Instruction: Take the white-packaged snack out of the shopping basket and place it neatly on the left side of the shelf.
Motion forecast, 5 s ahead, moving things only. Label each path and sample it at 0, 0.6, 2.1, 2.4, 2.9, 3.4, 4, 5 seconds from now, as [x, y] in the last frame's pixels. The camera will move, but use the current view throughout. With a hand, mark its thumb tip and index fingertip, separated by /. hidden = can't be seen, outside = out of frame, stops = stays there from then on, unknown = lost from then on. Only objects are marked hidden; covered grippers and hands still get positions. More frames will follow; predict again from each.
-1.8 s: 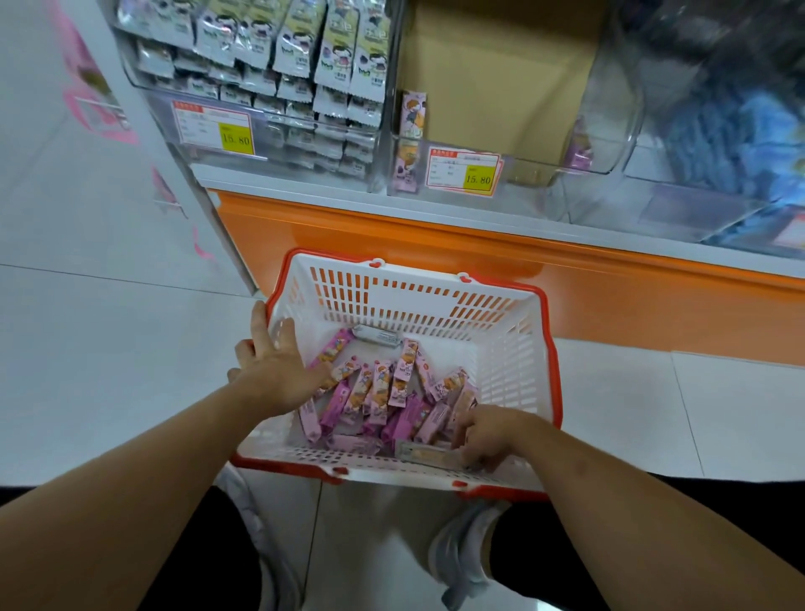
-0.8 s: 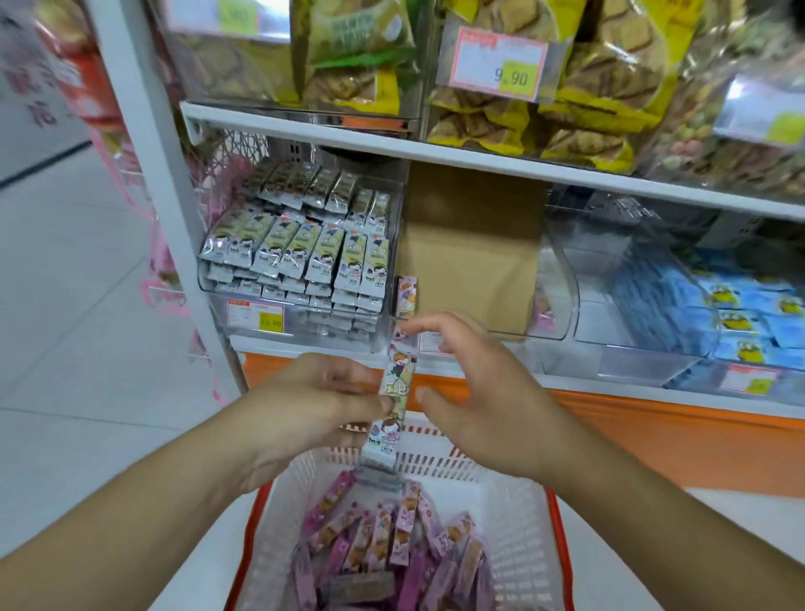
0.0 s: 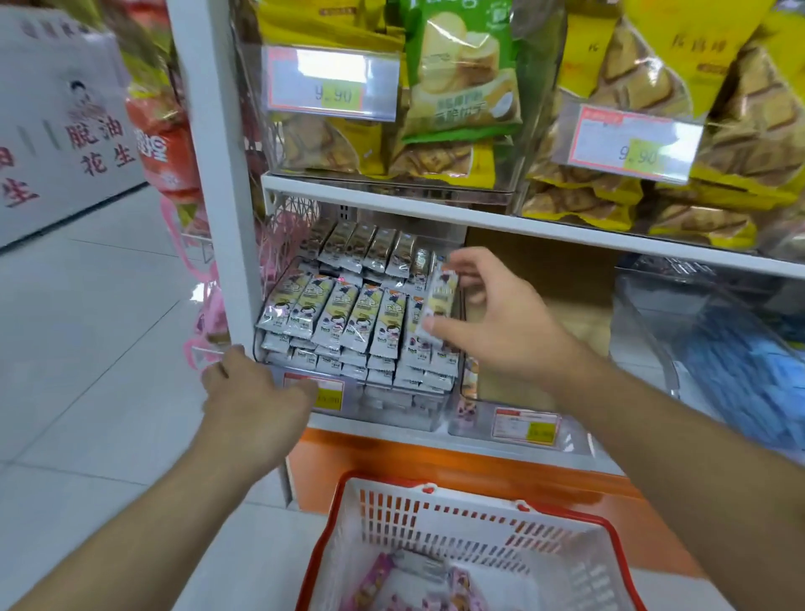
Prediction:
white snack packet: [439, 302] [419, 255] hidden hidden hidden [422, 257] stops
white snack packet: outside outside outside outside outside outside [484, 487] [444, 266]
left hand: [311, 379]/[246, 346] [311, 388]/[258, 342] [394, 597]/[318, 532] [393, 591]/[317, 534] [386, 595]/[318, 535] outside/[520, 571] [475, 472]/[451, 475] [314, 392]/[282, 356]
right hand: [422, 322]/[446, 261] [404, 264]/[421, 231] outside outside outside [510, 513]/[530, 549] [452, 506]/[454, 413] [431, 275]/[456, 236]

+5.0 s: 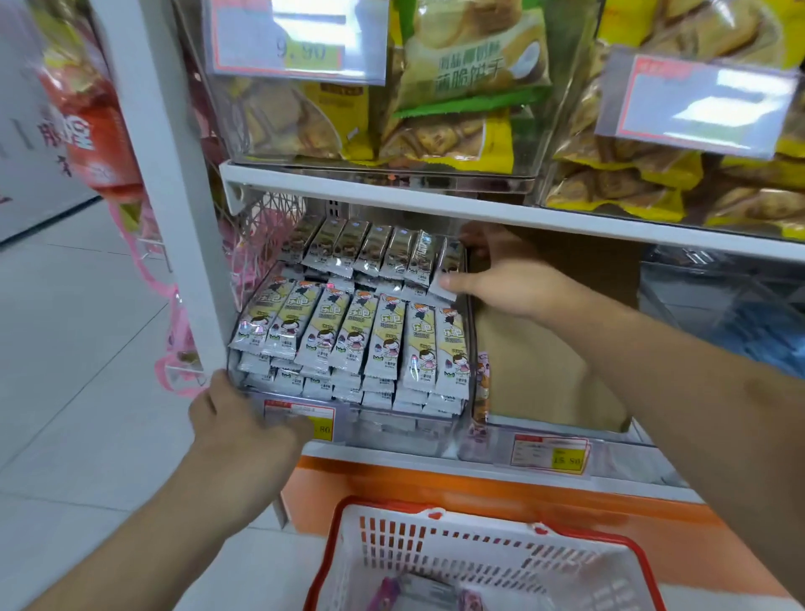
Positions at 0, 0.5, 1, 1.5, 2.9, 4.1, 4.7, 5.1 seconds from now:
white snack packet: [428, 588] [428, 588] [428, 588] [428, 588] outside [345, 447] [257, 297] [259, 297]
left hand: [299, 424]/[261, 381] [302, 425]/[260, 381] [290, 441]/[215, 389] outside/[310, 549] [378, 603]/[340, 572] [320, 411]/[351, 446] [176, 374]/[207, 389] [206, 381]/[227, 405]
right hand: [433, 278]/[460, 231] [434, 271]/[453, 221] [473, 308]/[478, 255] outside/[483, 574] [471, 585]/[474, 561] [331, 505]/[338, 380] [232, 318]/[265, 251] [253, 324]/[271, 262]

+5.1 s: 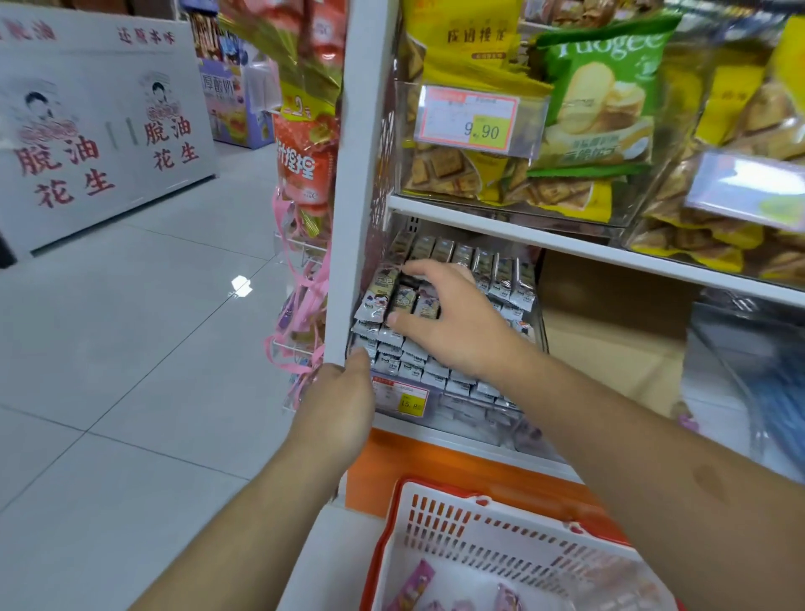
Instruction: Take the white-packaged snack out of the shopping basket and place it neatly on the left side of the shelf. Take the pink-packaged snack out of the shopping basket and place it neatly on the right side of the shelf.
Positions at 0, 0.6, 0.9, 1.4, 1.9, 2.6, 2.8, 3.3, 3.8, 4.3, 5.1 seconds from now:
pink snack packet: outside outside outside outside [516, 533] [701, 461] [648, 389] [567, 388] stops
left hand: [354, 352]/[356, 374] [468, 530]/[445, 518] [424, 585]/[389, 513] [434, 594]/[383, 518] [463, 548]/[441, 540] [694, 456]/[725, 460] [613, 412]/[612, 411] [586, 439]/[577, 414] [581, 442]/[577, 410] [570, 480]/[579, 471] [437, 585]/[378, 518]
right hand: [389, 314]/[400, 268] [580, 576]/[585, 597] outside outside [535, 563]/[519, 543] [675, 431]/[673, 380] [637, 373]/[650, 348] [555, 384]/[571, 379] [556, 390]/[574, 388] [649, 435]/[647, 433] outside

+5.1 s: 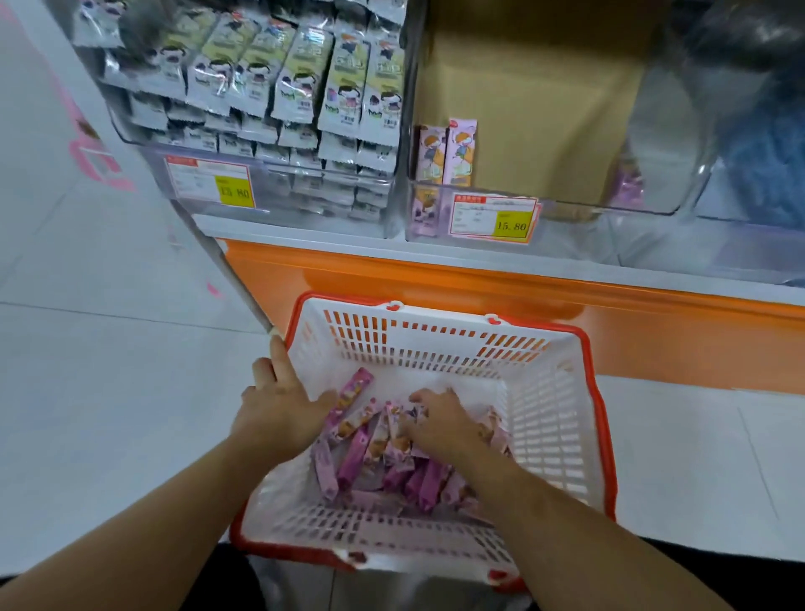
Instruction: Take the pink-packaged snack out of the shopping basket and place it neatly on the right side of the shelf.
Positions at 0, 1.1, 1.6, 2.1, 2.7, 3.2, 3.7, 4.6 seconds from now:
pink snack packet: [399, 435] [395, 384] [479, 265] [594, 75] [489, 160] stops
left hand: [339, 385]/[273, 335] [334, 368]/[278, 324] [513, 297]/[502, 274] [477, 181]/[485, 124] [463, 198]/[468, 141] [454, 200]/[468, 131] [363, 335]/[361, 297] [347, 388]/[279, 330]
right hand: [402, 420]/[412, 401] [390, 374]/[392, 337] [482, 240]/[506, 174] [601, 48]/[639, 17] [481, 155]/[504, 139] [526, 121]/[531, 130] [462, 318]/[457, 330] [422, 425]/[437, 410]

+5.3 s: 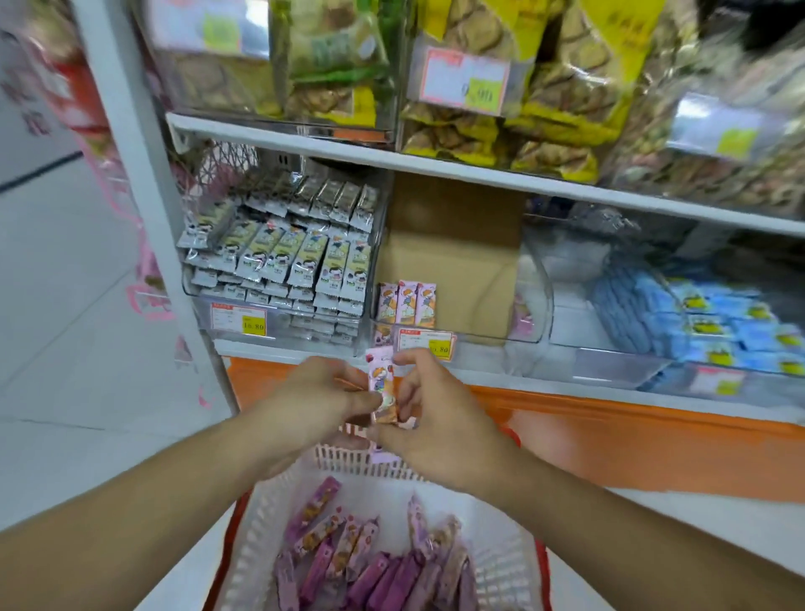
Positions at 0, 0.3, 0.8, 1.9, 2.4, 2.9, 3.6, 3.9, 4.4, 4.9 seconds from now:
pink snack packet: [382, 403] [424, 350] [461, 295] [444, 308] stops
pink snack packet: [361, 549] [361, 549] [361, 549] [361, 549] [361, 549] [360, 554] [359, 491] [411, 396] [471, 293] [471, 305]
left hand: [379, 402]/[372, 399] [419, 352]/[419, 333] [409, 339]/[413, 299] [379, 357]/[388, 327] [288, 479]/[263, 430] [302, 484]/[262, 434] [303, 442]/[282, 428] [429, 400]/[416, 381] [487, 284]/[484, 248] [485, 297]/[479, 275]
right hand: [369, 425]/[386, 363] [417, 325]/[430, 288] [457, 273]/[475, 269] [447, 299]/[446, 301] [360, 493]/[358, 489] [357, 526]/[359, 519] [369, 464]/[369, 450] [424, 370]/[422, 352] [529, 269]/[520, 249] [547, 284]/[541, 263]

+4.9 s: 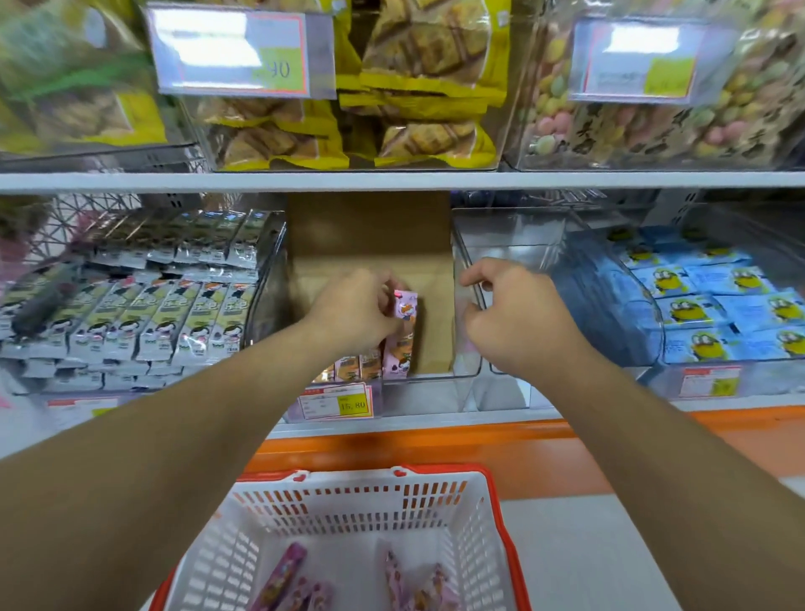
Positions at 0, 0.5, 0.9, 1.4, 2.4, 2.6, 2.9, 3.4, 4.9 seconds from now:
pink snack packet: [321, 598] [321, 598] [321, 598] [321, 598] outside outside outside [316, 498] [410, 350]
left hand: [410, 324]/[399, 297] [398, 339]/[399, 301] [394, 337]/[393, 304] [302, 417]/[312, 405] [222, 558]/[181, 518] [224, 558]/[180, 518] [218, 556]/[180, 518] [247, 451]/[265, 468] [412, 331]/[412, 305]
right hand: [473, 301]/[464, 275] [479, 307]/[466, 279] [473, 309]/[462, 279] [408, 383]/[393, 369] outside/[318, 597] outside/[320, 596] outside/[318, 598] [279, 518]/[283, 466] [479, 318]/[474, 272]

